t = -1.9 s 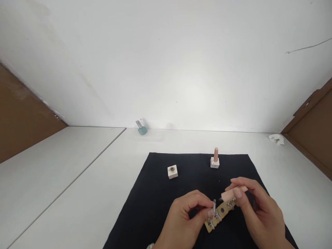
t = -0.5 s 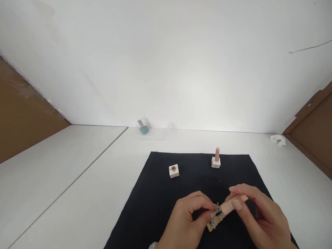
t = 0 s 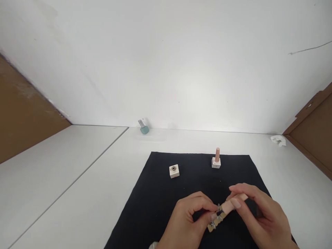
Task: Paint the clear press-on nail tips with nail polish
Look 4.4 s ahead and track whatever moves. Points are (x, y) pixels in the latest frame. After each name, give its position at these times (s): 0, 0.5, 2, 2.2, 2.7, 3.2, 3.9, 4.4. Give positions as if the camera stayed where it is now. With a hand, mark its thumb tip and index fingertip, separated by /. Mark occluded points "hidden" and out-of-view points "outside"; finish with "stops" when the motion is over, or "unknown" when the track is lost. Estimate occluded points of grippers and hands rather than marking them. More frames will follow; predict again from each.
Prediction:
pink nail polish brush cap: (232, 204) (232, 194) (233, 192) (230, 203) (230, 192) (233, 196) (243, 183) (255, 182)
clear nail tip on metal stand: (218, 209) (215, 210) (212, 209) (213, 208) (214, 210) (214, 211) (210, 202) (233, 211)
left hand: (214, 213)/(222, 218) (215, 213)/(217, 217) (210, 213)/(213, 216) (209, 211)/(215, 216) (206, 211)/(216, 219) (208, 211)/(216, 218) (212, 206)/(211, 211) (228, 217)/(235, 222)
right hand: (235, 194)/(231, 189) (235, 190)/(232, 185) (236, 187)/(233, 182) (233, 193)/(230, 187) (235, 189)/(232, 185) (235, 190)/(232, 185) (247, 174)/(243, 173) (263, 174)/(253, 171)

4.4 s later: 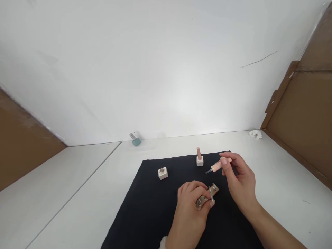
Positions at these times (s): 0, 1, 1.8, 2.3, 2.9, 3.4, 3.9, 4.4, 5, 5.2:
pink nail polish brush cap: (219, 165) (219, 168) (218, 168) (217, 169) (217, 169) (216, 170) (215, 170) (215, 172) stops
left hand: (207, 201)/(210, 202) (202, 198)/(207, 202) (199, 201)/(206, 203) (199, 200)/(206, 200) (198, 199)/(206, 201) (198, 209)/(199, 193) (195, 207)/(199, 205) (192, 205)/(199, 205) (194, 206)/(200, 207) (196, 205)/(200, 208)
right hand: (222, 157)/(219, 158) (222, 160)/(218, 160) (222, 161)/(217, 161) (220, 161)/(216, 161) (219, 161)/(215, 162) (219, 162)/(215, 162) (217, 162)/(213, 162) stops

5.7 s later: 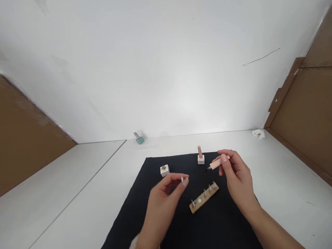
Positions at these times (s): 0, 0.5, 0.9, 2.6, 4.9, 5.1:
pink nail polish brush cap: (218, 163) (215, 165) (201, 179) (213, 171) hidden (191, 188)
square white nail polish bottle: (165, 170) (165, 170) (165, 170) (165, 170) (178, 182) (178, 182)
clear nail tip on metal stand: (183, 181) (188, 181) (194, 189) (185, 186) hidden hidden
left hand: (189, 180)/(188, 181) (189, 181)/(191, 181) (189, 192)/(193, 195) (178, 195)/(181, 184) (171, 185)/(179, 175) (170, 184)/(179, 175)
right hand: (222, 155)/(217, 155) (216, 154)/(213, 158) (204, 175)/(201, 170) (214, 166)/(215, 162) unknown

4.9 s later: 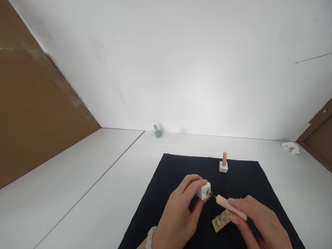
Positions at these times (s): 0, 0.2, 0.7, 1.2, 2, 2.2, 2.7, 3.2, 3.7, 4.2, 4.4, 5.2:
pink nail polish brush cap: hidden (230, 208) (229, 207) (229, 200) (228, 201) (229, 199) (229, 202) (229, 201) (230, 202) (229, 202) (231, 199) (244, 182)
square white nail polish bottle: (204, 191) (204, 191) (206, 194) (209, 200) (208, 199) (209, 201) (208, 200) (209, 201) (210, 201) (209, 199) (208, 199) (185, 171)
left hand: (199, 194)/(210, 185) (199, 194)/(210, 185) (199, 196)/(212, 187) (208, 205)/(212, 194) (211, 203)/(215, 194) (208, 206)/(215, 193) (209, 206)/(209, 182) (211, 208)/(210, 184) (213, 207)/(213, 187) (212, 207)/(212, 186) (207, 203)/(212, 184) (188, 171)/(184, 169)

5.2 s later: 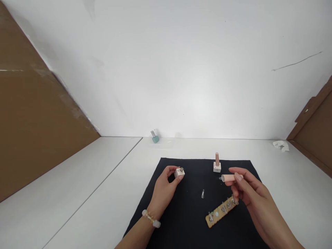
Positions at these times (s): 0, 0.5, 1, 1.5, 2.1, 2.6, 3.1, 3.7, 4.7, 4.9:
pink nail polish brush cap: (230, 178) (232, 174) (232, 174) (230, 177) (224, 191) (221, 193) (222, 194) (222, 192) (224, 188) (221, 196)
clear nail tip on metal stand: (203, 194) (203, 194) (202, 192) (203, 195) (205, 197) (208, 200) (209, 201) (209, 205) stops
left hand: (182, 172)/(179, 171) (193, 191)/(193, 194) (203, 193)/(204, 198) (201, 197)/(205, 201) (202, 200)/(205, 204) (204, 203)/(208, 209) (205, 204)/(209, 209) (205, 206)/(210, 212) stops
right hand: (237, 172)/(229, 172) (238, 168)/(229, 171) (236, 168)/(230, 172) (238, 173)/(229, 177) (227, 188)/(221, 177) (225, 191)/(219, 183) (226, 190)/(219, 183) (225, 191)/(219, 182) (225, 187)/(221, 179) (223, 190)/(218, 183)

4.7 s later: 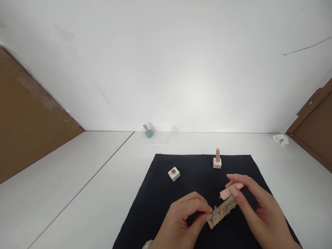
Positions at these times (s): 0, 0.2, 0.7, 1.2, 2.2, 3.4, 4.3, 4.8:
pink nail polish brush cap: (230, 191) (228, 201) (228, 195) (228, 198) (230, 192) (252, 211) (234, 218) (235, 220)
clear nail tip on metal stand: (214, 212) (215, 211) (215, 212) (213, 208) (211, 206) (205, 200) (214, 212) (214, 213)
left hand: (207, 211)/(215, 217) (207, 210)/(215, 217) (207, 211)/(215, 220) (207, 208)/(212, 215) (207, 207)/(208, 215) (205, 204)/(203, 208) (205, 211)/(214, 219) (214, 216)/(213, 220)
right hand: (232, 189)/(226, 180) (230, 194)/(224, 185) (231, 191)/(224, 183) (230, 195)/(224, 186) (234, 191)/(228, 184) (252, 192)/(239, 193) (215, 216)/(210, 205) (213, 219)/(210, 211)

